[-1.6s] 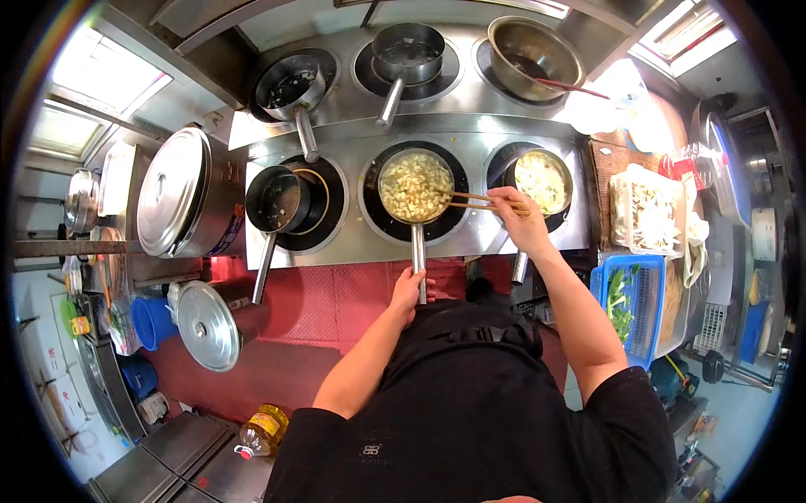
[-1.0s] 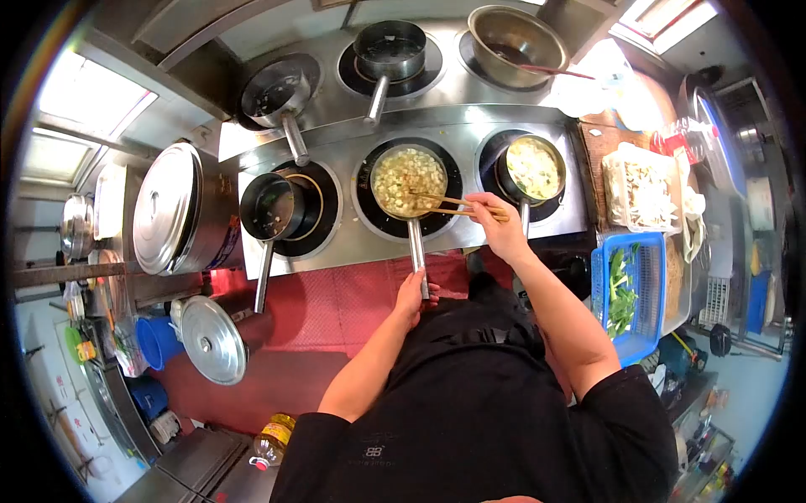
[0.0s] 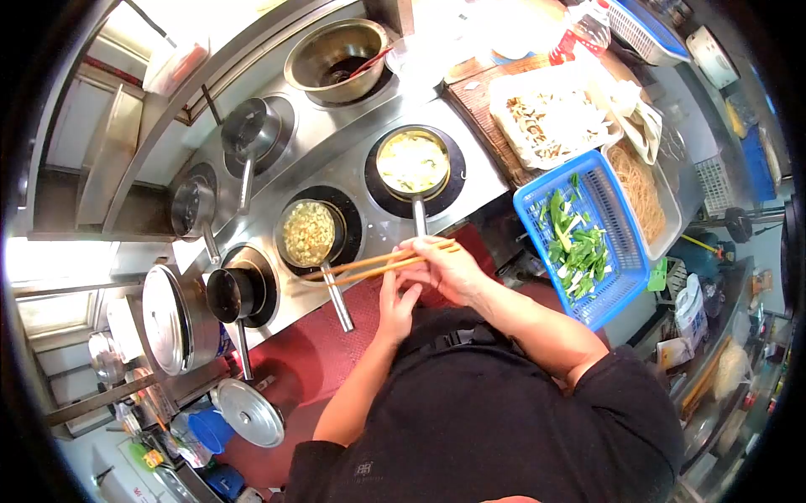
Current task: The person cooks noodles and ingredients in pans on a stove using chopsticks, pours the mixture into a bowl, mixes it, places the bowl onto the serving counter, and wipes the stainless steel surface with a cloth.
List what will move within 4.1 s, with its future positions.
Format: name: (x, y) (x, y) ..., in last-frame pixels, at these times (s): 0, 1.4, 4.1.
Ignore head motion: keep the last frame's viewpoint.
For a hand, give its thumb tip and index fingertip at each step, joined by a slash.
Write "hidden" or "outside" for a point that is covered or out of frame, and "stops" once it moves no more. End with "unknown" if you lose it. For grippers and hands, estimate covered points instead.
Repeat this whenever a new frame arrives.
pair of long wooden chopsticks: (380, 263) (459, 235) (464, 155)
left hand: (414, 283)/(400, 254) (440, 239)/(435, 243) unknown
right hand: (418, 244)/(404, 247) (500, 215)/(484, 220) (475, 149)/(467, 147)

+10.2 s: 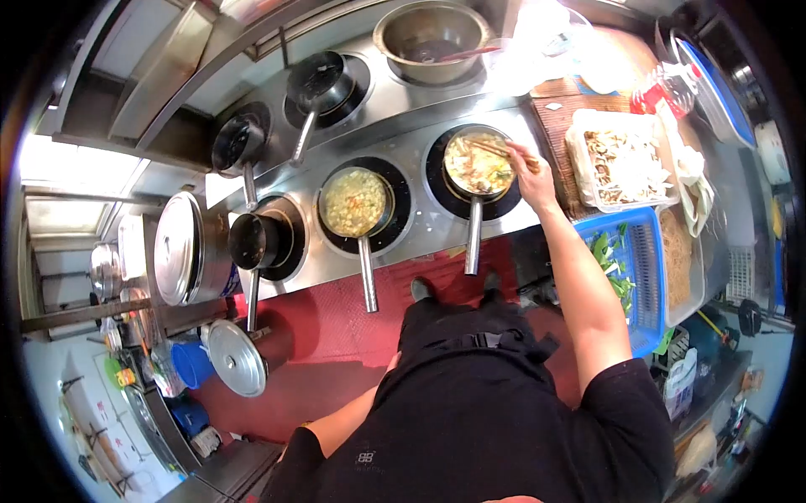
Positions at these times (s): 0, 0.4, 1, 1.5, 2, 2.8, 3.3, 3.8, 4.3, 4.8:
pair of long wooden chopsticks: (499, 152) (497, 155) (558, 194) (551, 245) (527, 252) (548, 250) (515, 255) (428, 271) (349, 286) (323, 296)
handful of thin brown noodles: hidden hidden hidden hidden (671, 250) (733, 259) (783, 226) (715, 55) (321, 104) (354, 203)
right hand: (515, 154)/(510, 146) (524, 154)/(517, 147) (577, 196)/(571, 189) (611, 248)/(594, 244) (675, 247)/(688, 245) (747, 265)/(745, 263) unknown

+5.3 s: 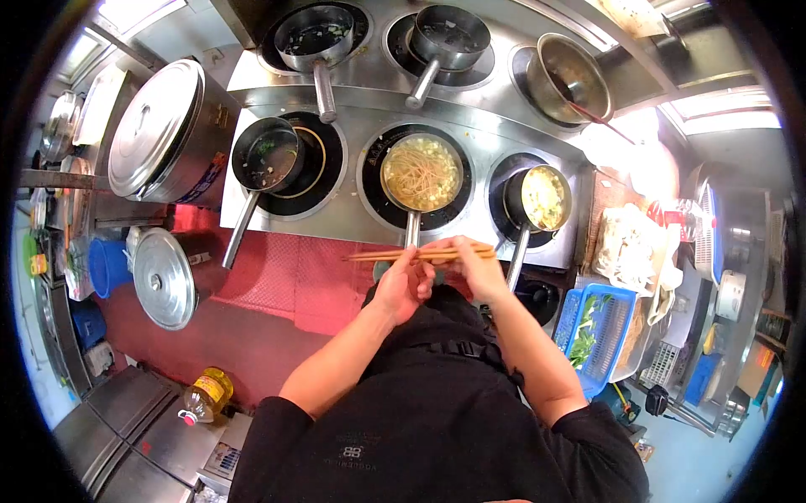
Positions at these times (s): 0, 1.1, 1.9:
pair of long wooden chopsticks: (419, 254) (486, 176) (471, 176)
left hand: (409, 248)/(430, 249) (380, 351)/(385, 350) (387, 353)/(374, 343)
right hand: (461, 236)/(446, 241) (489, 173)/(480, 165) (477, 179)/(469, 171)

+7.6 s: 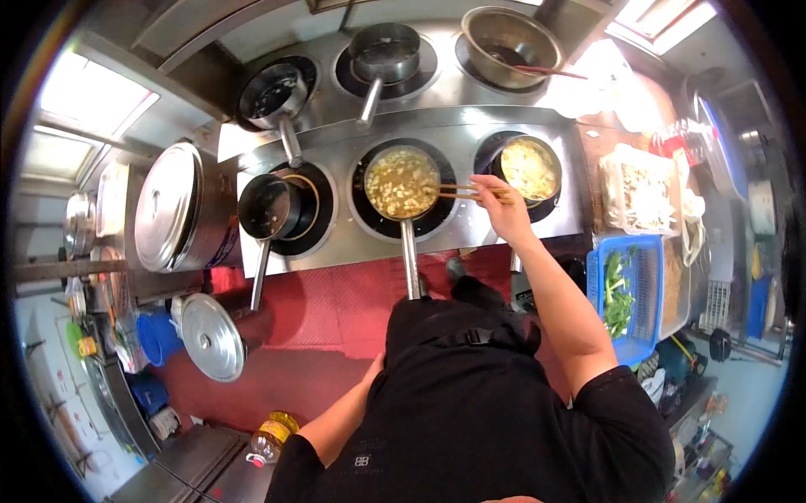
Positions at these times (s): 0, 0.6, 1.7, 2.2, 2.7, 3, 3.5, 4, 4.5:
pair of long wooden chopsticks: (463, 191) (411, 271) (464, 288) (466, 287) (463, 283) (461, 282) (461, 281) (460, 284) (470, 282)
left hand: (387, 353)/(399, 353) (412, 253)/(428, 241) (471, 275)/(485, 267) (475, 272)/(488, 266) (471, 270)/(486, 263) (469, 268)/(484, 261) (470, 268)/(485, 261) (468, 272)/(483, 265) (470, 265)/(485, 257)
right hand: (479, 187)/(471, 180) (496, 251)/(494, 242) (525, 267)/(525, 270) (530, 260)/(530, 264) (528, 258)/(529, 262) (526, 262)/(527, 266) (530, 262)/(530, 267) (529, 253)/(531, 260) (557, 256)/(577, 239)

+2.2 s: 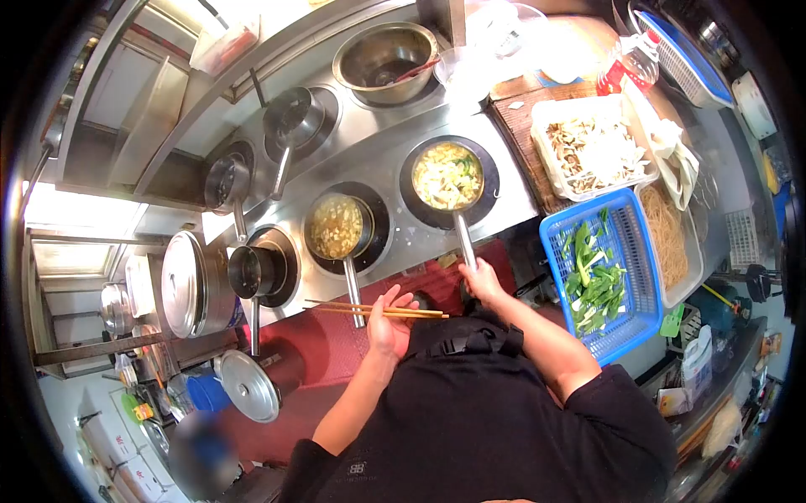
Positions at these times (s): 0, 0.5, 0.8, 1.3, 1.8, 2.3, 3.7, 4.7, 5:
pair of long wooden chopsticks: (375, 311) (373, 308) (372, 307) (372, 306) (373, 309) (379, 306) (350, 322) (345, 252) (315, 253)
left hand: (380, 296)/(397, 286) (377, 294)/(395, 284) (376, 293)/(394, 283) (376, 293)/(394, 283) (377, 297)/(395, 286) (373, 291)/(393, 278) (342, 304)/(342, 305) stops
right hand: (460, 266)/(465, 269) (457, 265)/(462, 268) (456, 269)/(461, 272) (459, 268)/(463, 273) (457, 260)/(464, 265) (473, 257)/(490, 233) (384, 343)/(377, 337) (353, 255)/(353, 248) (317, 257)/(314, 250)

